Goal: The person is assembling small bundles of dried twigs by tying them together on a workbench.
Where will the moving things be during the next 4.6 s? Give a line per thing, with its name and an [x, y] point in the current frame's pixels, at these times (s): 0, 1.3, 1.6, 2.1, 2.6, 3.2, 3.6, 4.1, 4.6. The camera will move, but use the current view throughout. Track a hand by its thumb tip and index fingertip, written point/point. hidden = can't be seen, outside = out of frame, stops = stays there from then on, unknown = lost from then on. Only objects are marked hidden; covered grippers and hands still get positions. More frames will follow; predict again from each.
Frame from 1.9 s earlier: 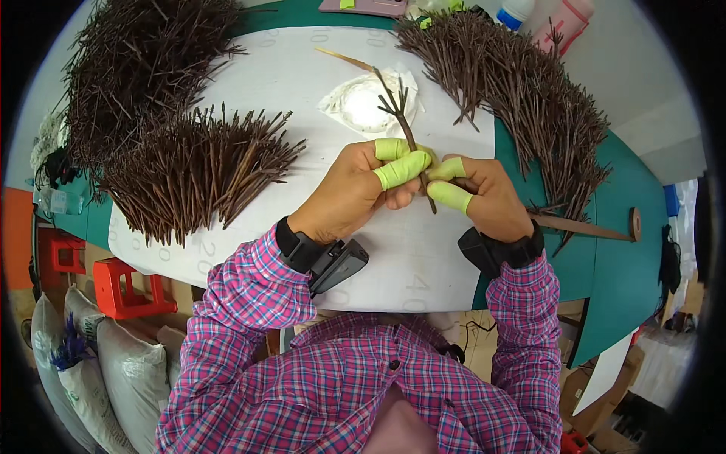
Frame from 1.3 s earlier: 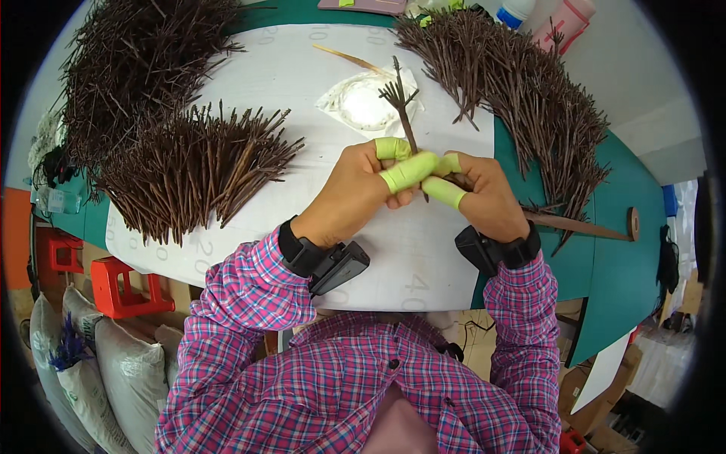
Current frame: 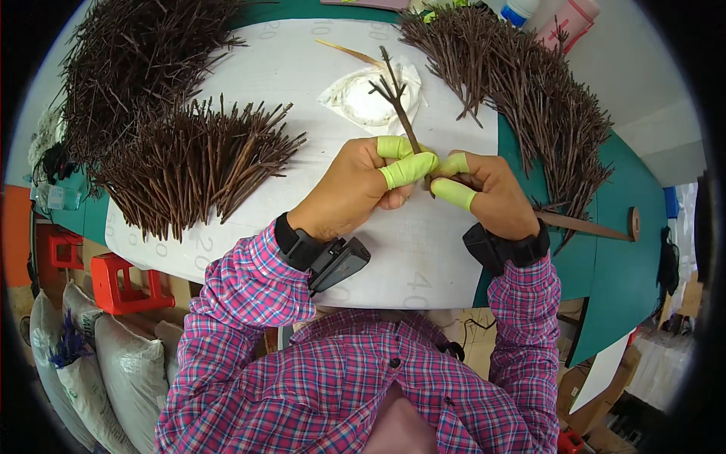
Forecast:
brown forked twig: [406, 123] [403, 124] [400, 117] [382, 101] [360, 100] [359, 103] [368, 115] [364, 136] [373, 154]
brown tape strip with roll: [551, 219] [549, 213] [550, 218] [558, 225] [548, 222] [539, 217] [531, 215] [537, 218] [558, 233]
left hand: [430, 166]/[422, 174] [422, 160]/[422, 167] [428, 170]/[427, 169] [427, 160]/[426, 157] [391, 131]/[405, 137] [394, 130]/[405, 132] [407, 145]/[415, 141] [414, 149]/[421, 146] [415, 158]/[426, 154]
right hand: [439, 189]/[429, 178] [437, 183]/[432, 174] [438, 186]/[432, 180] [481, 134]/[466, 126] [443, 163]/[432, 140] [449, 159]/[444, 130] [429, 176]/[431, 153] [444, 158]/[442, 141] [465, 132]/[437, 108]

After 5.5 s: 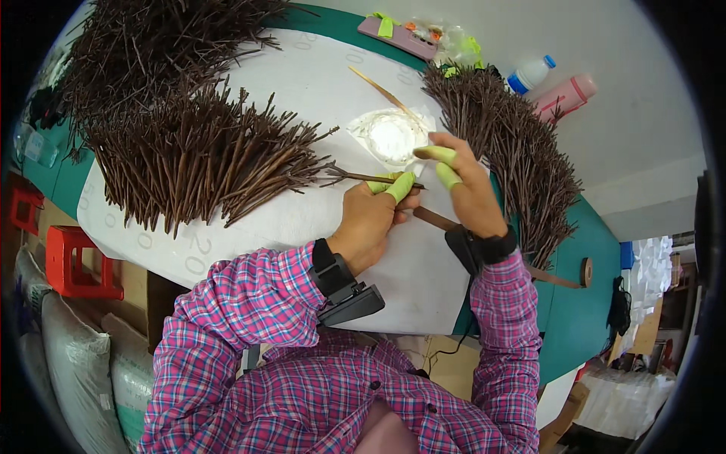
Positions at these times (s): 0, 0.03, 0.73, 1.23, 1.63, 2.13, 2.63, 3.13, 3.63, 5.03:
brown forked twig: [372, 178] [372, 179] [376, 183] [376, 176] [377, 176] [376, 174] [379, 177] [384, 176] [385, 176] [393, 179]
brown tape strip with roll: [530, 270] [531, 271] [533, 275] [514, 260] stops
left hand: [402, 186]/[409, 181] [403, 188]/[410, 182] [401, 194]/[407, 187] [400, 189]/[411, 179] [401, 191]/[414, 181] [397, 192]/[411, 179] [405, 191]/[418, 184] [416, 183]/[424, 183] [418, 182]/[425, 185] [428, 186]/[434, 184]
right hand: [446, 173]/[428, 154] [445, 171]/[424, 153] [442, 162]/[419, 148] [463, 204]/[443, 184] [464, 209]/[442, 185] [466, 207]/[439, 190] [471, 208]/[448, 186] [458, 206]/[456, 188] [448, 206]/[453, 190] [446, 204]/[452, 191]

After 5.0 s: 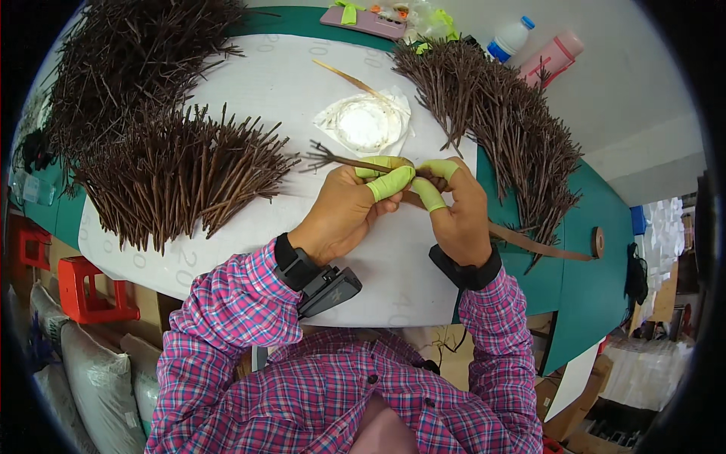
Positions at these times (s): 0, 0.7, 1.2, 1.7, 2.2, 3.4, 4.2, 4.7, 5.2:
left hand: [401, 168]/[410, 166] [399, 163]/[408, 158] [390, 162]/[399, 164] [397, 166]/[406, 162] [389, 163]/[401, 155] [385, 160]/[397, 158] [384, 158]/[396, 160] [393, 167]/[408, 159] [387, 160]/[400, 153]
right hand: [427, 185]/[431, 171] [430, 182]/[428, 173] [446, 174]/[447, 158] [441, 178]/[437, 170] [450, 174]/[435, 163] [438, 183]/[438, 159] [449, 176]/[450, 158] [438, 179]/[438, 164] [453, 168]/[436, 157]

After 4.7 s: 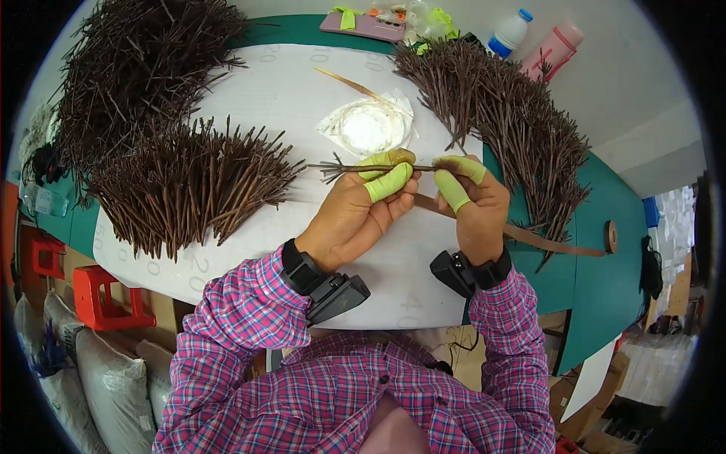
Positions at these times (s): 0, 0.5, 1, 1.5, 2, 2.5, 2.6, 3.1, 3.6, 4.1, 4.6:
brown forked twig: [373, 168] [367, 160] [365, 157] [374, 166] [368, 159] [366, 165] [363, 164] [239, 154] hidden hidden hidden
brown tape strip with roll: [515, 233] [514, 232] [514, 232] [519, 233] [521, 232] [517, 228] [521, 229] [530, 237] stops
left hand: [395, 170]/[410, 161] [389, 163]/[402, 155] [387, 159]/[399, 160] [396, 164]/[409, 169] [396, 158]/[406, 164] [406, 167]/[414, 170] [416, 175]/[422, 173] [262, 197]/[251, 185] [268, 174]/[265, 172] [371, 140]/[375, 163] [325, 122]/[333, 158]
right hand: [441, 180]/[441, 164] [456, 168]/[439, 157] [445, 179]/[448, 157] [444, 187]/[455, 164] [452, 184]/[465, 163] [448, 183]/[451, 168] [453, 180]/[447, 166] [464, 169]/[454, 154] [464, 158]/[455, 133] [477, 155]/[453, 129] [476, 153]/[450, 126]

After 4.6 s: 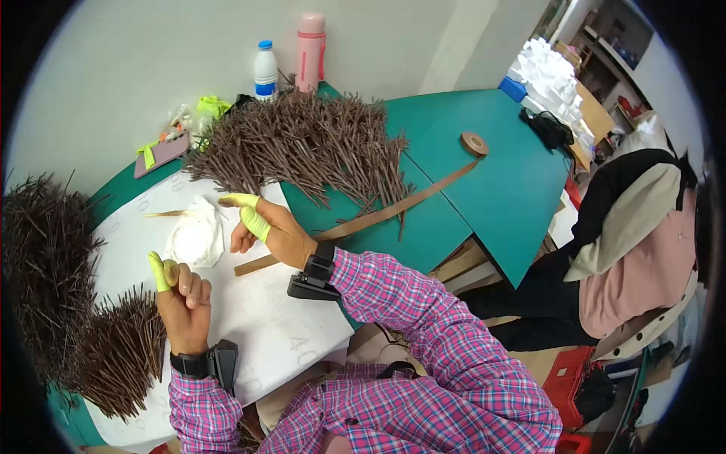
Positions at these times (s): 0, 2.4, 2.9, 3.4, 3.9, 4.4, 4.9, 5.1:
left hand: [154, 263]/[170, 284] [175, 263]/[193, 259] [175, 262]/[200, 259] [175, 262]/[202, 262] [177, 262]/[202, 261] [172, 261]/[201, 261] [174, 269]/[197, 272] [198, 273]/[215, 291]

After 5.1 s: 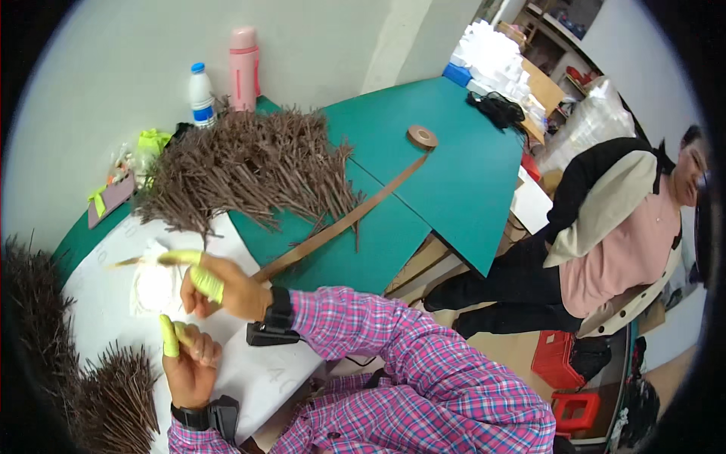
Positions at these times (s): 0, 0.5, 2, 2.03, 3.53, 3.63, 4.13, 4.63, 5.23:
brown forked twig: hidden hidden [276, 144] [278, 144] [177, 284] [178, 285] [185, 283] [189, 283] [137, 292]
left hand: [163, 324]/[182, 340] [149, 320]/[172, 326] [153, 316]/[186, 315] [154, 316]/[185, 315] [183, 307]/[183, 301] [183, 308]/[184, 301] [187, 308]/[191, 299] [190, 310]/[195, 300] [145, 308]/[145, 295]
right hand: [197, 268]/[171, 260] [205, 253]/[182, 242] [372, 122]/[324, 116] [376, 123]/[327, 116] [210, 229]/[178, 231] [211, 225]/[184, 225] [219, 224]/[188, 227] [225, 215]/[199, 217] [197, 241]/[178, 239]

